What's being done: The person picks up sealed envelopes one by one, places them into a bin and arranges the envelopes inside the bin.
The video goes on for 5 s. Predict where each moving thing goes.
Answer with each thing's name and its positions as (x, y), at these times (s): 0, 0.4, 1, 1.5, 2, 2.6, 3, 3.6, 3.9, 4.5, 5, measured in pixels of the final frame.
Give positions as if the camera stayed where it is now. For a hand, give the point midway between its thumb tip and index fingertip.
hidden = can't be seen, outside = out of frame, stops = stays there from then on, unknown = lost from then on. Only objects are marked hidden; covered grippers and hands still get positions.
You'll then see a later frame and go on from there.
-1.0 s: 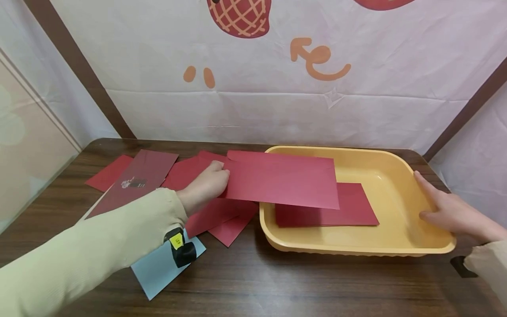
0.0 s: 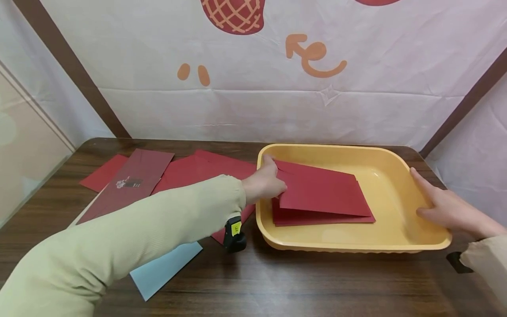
plain red envelope: (319, 189) (324, 197) (323, 200) stops
plain red envelope: (186, 172) (186, 172) (186, 172) (186, 172) (186, 172) (186, 172) (186, 172) (186, 172) (192, 194) (195, 192) (200, 189)
light blue envelope: (160, 269) (160, 269) (160, 269) (160, 269) (160, 269) (160, 269) (160, 269) (160, 269) (144, 257) (150, 257) (155, 262)
left hand: (268, 172) (276, 183) (274, 186) (272, 186) (277, 181) (225, 175) (202, 199) (165, 231) (171, 232) (197, 217) (206, 215)

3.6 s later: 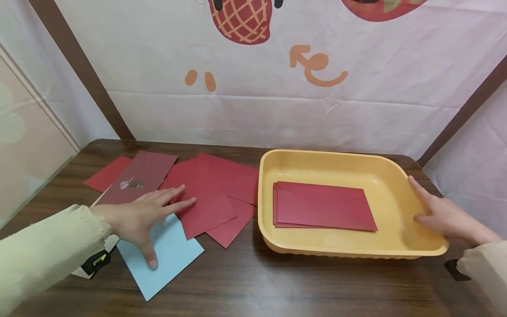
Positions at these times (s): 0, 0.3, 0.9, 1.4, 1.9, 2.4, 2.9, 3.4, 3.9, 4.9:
plain red envelope: (201, 195) (200, 195) (202, 193) (207, 191) (207, 190) (210, 187) (212, 193) (212, 192) (215, 190) (213, 172)
light blue envelope: (162, 252) (162, 251) (168, 252) (172, 247) stops
left hand: (170, 231) (176, 232) (201, 218) (210, 216) (225, 211) (228, 202) (184, 187) (182, 182) (178, 177) unknown

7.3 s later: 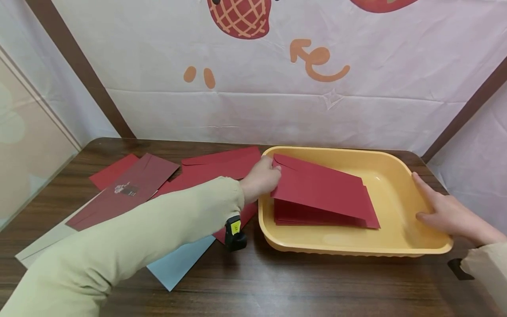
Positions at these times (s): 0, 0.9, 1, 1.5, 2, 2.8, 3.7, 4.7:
plain red envelope: (319, 188) (327, 199) (327, 200) stops
left hand: (270, 168) (279, 181) (279, 184) (276, 189) (277, 193) (254, 175) (202, 205) (182, 198)

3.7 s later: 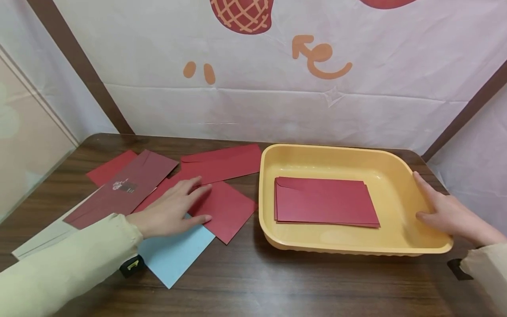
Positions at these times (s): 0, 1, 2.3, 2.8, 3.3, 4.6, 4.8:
plain red envelope: (222, 165) (222, 165) (219, 172) (219, 170) (218, 166) (221, 154) (221, 152)
left hand: (202, 203) (181, 195) (184, 166) (182, 164) (173, 153) unknown

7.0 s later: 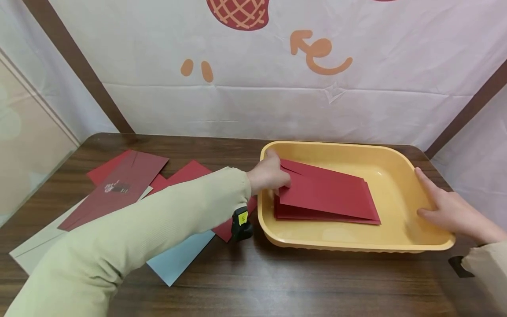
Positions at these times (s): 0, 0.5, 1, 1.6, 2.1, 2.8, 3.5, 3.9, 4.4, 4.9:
plain red envelope: (324, 190) (327, 196) (327, 200) stops
plain red envelope: (194, 173) (194, 173) (194, 173) (194, 173) (194, 173) (194, 173) (211, 199) stops
left hand: (272, 171) (278, 179) (279, 186) (278, 187) (279, 183) (222, 183) (191, 193) (196, 194) (199, 194) (204, 204)

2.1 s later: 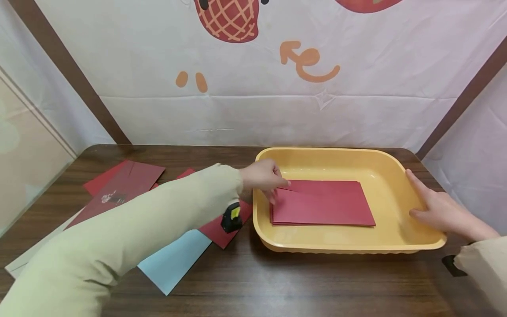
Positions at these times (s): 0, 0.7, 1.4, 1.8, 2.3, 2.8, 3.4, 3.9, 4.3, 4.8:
plain red envelope: (216, 229) (216, 229) (204, 204) (203, 205) (201, 205) (199, 203) (202, 201) (207, 198) (204, 197) (204, 195)
left hand: (274, 187) (218, 189) (189, 200) (193, 201) (196, 200) (201, 210) (204, 216) (199, 212) (196, 211) (193, 212)

